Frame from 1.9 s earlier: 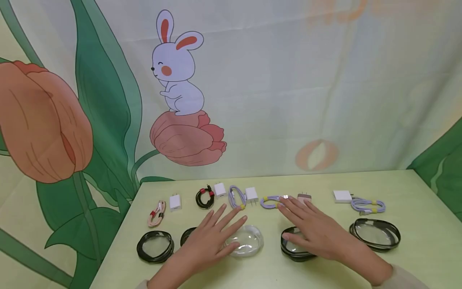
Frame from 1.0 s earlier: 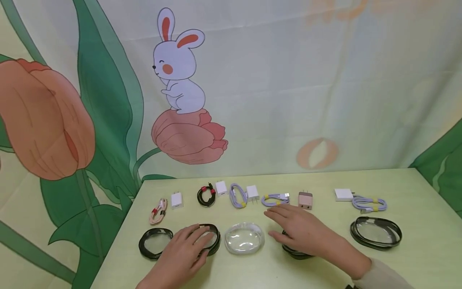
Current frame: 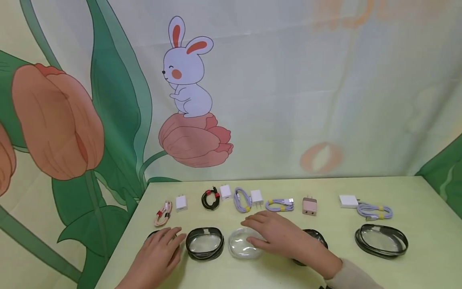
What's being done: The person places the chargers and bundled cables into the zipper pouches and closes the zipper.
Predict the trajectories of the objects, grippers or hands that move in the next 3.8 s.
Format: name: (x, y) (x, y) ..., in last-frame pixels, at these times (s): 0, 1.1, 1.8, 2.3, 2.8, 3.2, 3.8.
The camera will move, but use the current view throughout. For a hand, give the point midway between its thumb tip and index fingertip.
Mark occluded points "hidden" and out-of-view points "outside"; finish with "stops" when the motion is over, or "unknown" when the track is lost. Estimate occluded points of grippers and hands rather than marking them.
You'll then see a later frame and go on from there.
left hand: (184, 233) (167, 240) (168, 239) (170, 241) (168, 238) (167, 240) (172, 239)
right hand: (239, 221) (216, 225) (204, 226) (201, 227) (194, 223) (190, 224) (186, 221)

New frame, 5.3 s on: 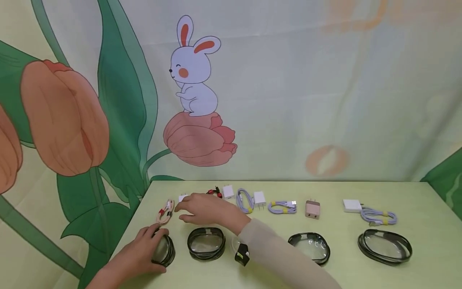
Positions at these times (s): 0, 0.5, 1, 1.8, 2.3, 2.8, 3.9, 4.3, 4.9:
bundled pink cable: (165, 212) (165, 212) (165, 212) (164, 213) (163, 216) (163, 218) (163, 205) (168, 204) (168, 227)
left hand: (171, 240) (171, 239) (171, 240) (168, 240) (168, 240) (169, 240) (167, 234) (166, 231) (163, 227)
right hand: (179, 208) (174, 205) (169, 206) (167, 203) (167, 210) (168, 211) (169, 202) (174, 203) (175, 220)

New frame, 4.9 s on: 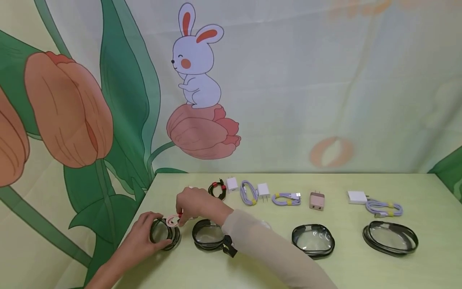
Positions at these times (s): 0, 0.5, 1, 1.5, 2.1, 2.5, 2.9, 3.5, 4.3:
bundled pink cable: (174, 220) (182, 218) (177, 220) (180, 225) (174, 225) (177, 223) (176, 223) (175, 223) (176, 236)
right hand: (181, 212) (187, 212) (185, 213) (188, 215) (181, 214) (177, 216) (176, 213) (169, 213) (172, 219)

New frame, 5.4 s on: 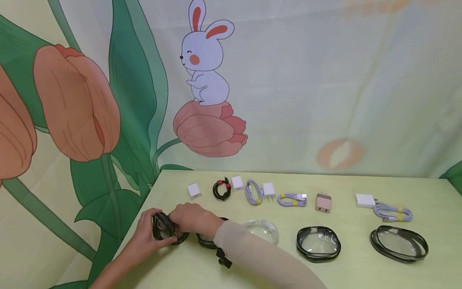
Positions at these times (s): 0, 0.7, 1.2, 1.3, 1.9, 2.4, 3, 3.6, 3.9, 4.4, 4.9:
small white charger: (193, 190) (193, 190) (193, 191) (193, 191) (192, 189) (192, 188) (193, 186) (187, 184) (182, 191) (175, 210) (170, 220)
right hand: (177, 221) (181, 209) (194, 181) (193, 181) (192, 185) (193, 183) (193, 182) (188, 179) (182, 187) (177, 206) (172, 213)

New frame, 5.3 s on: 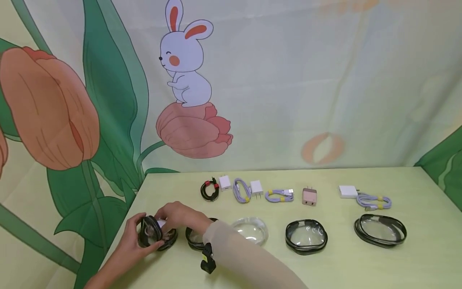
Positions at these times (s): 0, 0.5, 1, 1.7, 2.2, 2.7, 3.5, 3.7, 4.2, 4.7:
bundled pink cable: (165, 235) hidden hidden (157, 234) (156, 232) hidden hidden hidden hidden hidden
left hand: (158, 217) (162, 217) (166, 219) (159, 237) (156, 230) (160, 227) (160, 228) (160, 226) (165, 222) (163, 225)
right hand: (162, 218) (166, 220) (167, 207) (172, 208) (171, 214) (172, 217) (172, 214) (173, 221) (171, 222) (171, 213)

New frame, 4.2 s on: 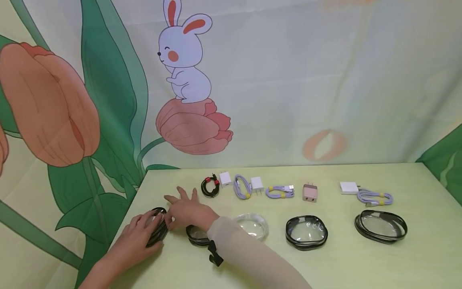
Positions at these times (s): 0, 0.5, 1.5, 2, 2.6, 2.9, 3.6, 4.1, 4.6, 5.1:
small white charger: (157, 225) (157, 228) (158, 225) (160, 226) (163, 223) (163, 223) (164, 222) (165, 218) (167, 219) hidden
right hand: (172, 218) (172, 209) (174, 216) (175, 210) (176, 222) (177, 220) (172, 222) (175, 219) (173, 219) (188, 201)

